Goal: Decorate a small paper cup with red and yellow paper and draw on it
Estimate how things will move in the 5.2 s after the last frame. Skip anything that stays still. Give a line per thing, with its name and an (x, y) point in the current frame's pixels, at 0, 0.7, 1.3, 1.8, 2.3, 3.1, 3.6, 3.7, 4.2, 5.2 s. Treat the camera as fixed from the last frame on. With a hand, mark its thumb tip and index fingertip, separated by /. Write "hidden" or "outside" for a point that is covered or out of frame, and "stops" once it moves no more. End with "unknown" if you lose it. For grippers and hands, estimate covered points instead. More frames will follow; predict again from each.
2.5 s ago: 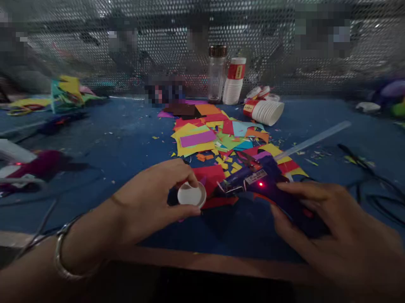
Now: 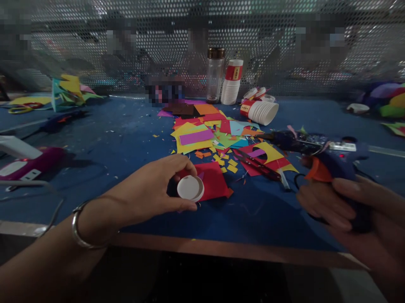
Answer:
small white cup base with red paper attached: (199, 184) (197, 182) (201, 177) (204, 176) (208, 180) (209, 195) (207, 194) (206, 193) (208, 197) (206, 198)
dark blue hot glue gun with orange trigger: (329, 157) (275, 188) (299, 164) (293, 125) (264, 121) (261, 121) stops
left hand: (196, 205)/(193, 182) (190, 200)/(193, 180) (194, 192)/(194, 172) (195, 162)/(208, 167) (196, 159)/(210, 164) (199, 168)/(212, 181) (197, 165)/(208, 177) (197, 166)/(205, 179) (202, 171)/(203, 185) (197, 172)/(200, 186)
right hand: (319, 176)/(351, 216) (257, 205)/(274, 226) (272, 182)/(286, 207) (268, 150)/(274, 162) (233, 159)/(249, 150) (227, 160)/(247, 159) (225, 161)/(246, 154) (226, 162)/(248, 155) (225, 163)/(245, 159) (224, 163)/(242, 160)

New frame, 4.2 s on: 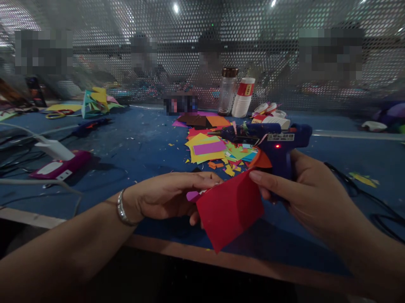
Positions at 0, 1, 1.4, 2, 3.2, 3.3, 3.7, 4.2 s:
small white cup base with red paper attached: (228, 208) (226, 209) (224, 211) (223, 200) (198, 125) (200, 126) (206, 134) (211, 138)
dark blue hot glue gun with orange trigger: (276, 141) (275, 141) (276, 142) (280, 138) (286, 137) (295, 137) (323, 136) hidden
left hand: (224, 183)/(224, 196) (219, 184)/(220, 197) (215, 185)/(219, 197) (217, 189)/(222, 186) (201, 126)/(195, 120) (204, 128)/(197, 123) (210, 137)/(201, 130) (218, 144)/(206, 134)
right hand: (245, 178)/(262, 175) (244, 178)/(259, 175) (244, 179)/(261, 177) (247, 164)/(261, 171) (275, 150)/(287, 169) unknown

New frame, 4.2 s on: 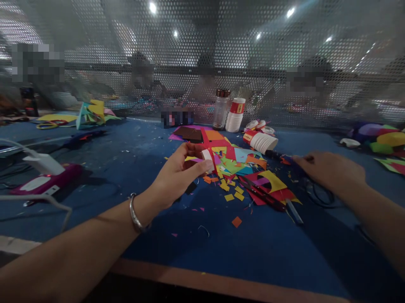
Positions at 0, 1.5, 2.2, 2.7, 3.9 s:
small white cup base with red paper attached: (208, 156) (217, 163) (219, 165) (221, 173) (218, 170)
left hand: (214, 163)/(203, 152) (231, 171)/(210, 162) (229, 166)/(210, 147) (227, 169)/(224, 168) (219, 163)/(222, 164)

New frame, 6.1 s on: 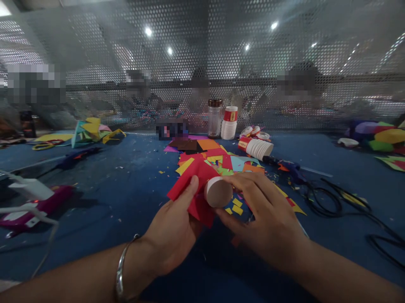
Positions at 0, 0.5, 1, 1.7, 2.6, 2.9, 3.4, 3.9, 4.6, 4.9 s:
small white cup base with red paper attached: (208, 188) (207, 188) (205, 187) (199, 185) (195, 185) (197, 187) (212, 184) (217, 191) (211, 193) (213, 194)
left hand: (198, 178)/(208, 176) (198, 176)/(211, 176) (221, 200)/(215, 174) (203, 194)/(209, 183) (196, 184)/(218, 185) (197, 184)/(207, 186) (219, 190)/(215, 182) (231, 197)/(223, 182) (199, 181)/(217, 182) (204, 181)/(222, 185)

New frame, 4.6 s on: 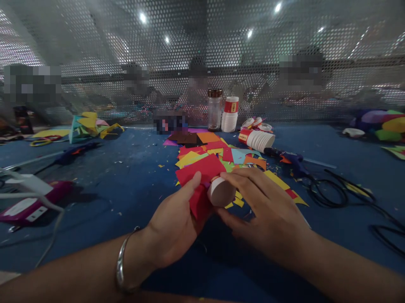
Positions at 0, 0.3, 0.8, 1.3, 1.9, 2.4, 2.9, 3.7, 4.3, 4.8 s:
small white cup base with red paper attached: (211, 186) (213, 187) (212, 188) (211, 188) (209, 183) (213, 184) (219, 190) (216, 183) (213, 181) (209, 178)
dark blue hot glue gun with orange trigger: (290, 159) (290, 159) (290, 159) (290, 159) (290, 159) (290, 159) (290, 159) hidden hidden (304, 162)
left hand: (199, 174)/(218, 175) (204, 173)/(223, 177) (202, 174)/(222, 176) (215, 177)/(226, 178) (223, 195)/(222, 181) (230, 194)/(225, 173) (241, 204)/(231, 192) (229, 197)/(225, 183) (230, 195)/(221, 182) (223, 189)/(217, 178)
right hand: (223, 201)/(222, 178) (224, 202)/(223, 179) (221, 202)/(220, 181) (225, 203)/(220, 181) (228, 196)/(226, 178) (241, 180)/(234, 182) (238, 184)/(240, 197) (274, 162)/(277, 167) unknown

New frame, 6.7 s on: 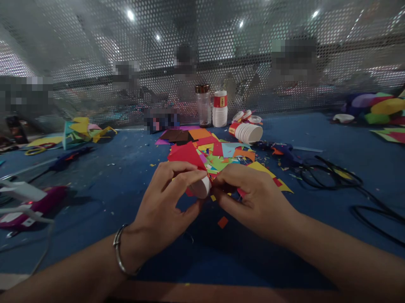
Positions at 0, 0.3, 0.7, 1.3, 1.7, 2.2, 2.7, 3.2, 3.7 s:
small white cup base with red paper attached: (197, 177) (199, 181) (201, 186) (201, 188) (196, 182) (199, 176) (203, 191) (199, 179) (202, 178)
left hand: (197, 188)/(206, 176) (199, 190)/(206, 178) (197, 193)/(205, 177) (199, 197)/(203, 184) (197, 188)/(192, 173) (199, 182)/(202, 165) (202, 190)/(206, 183) (201, 179)/(203, 176) (207, 181)/(206, 174)
right hand: (218, 189)/(216, 199) (218, 188)/(221, 199) (222, 188)/(225, 201) (221, 189)/(220, 202) (209, 186)/(211, 186) (214, 185)/(210, 184) (214, 180)/(209, 178) (203, 185)/(203, 160) (212, 180)/(205, 159)

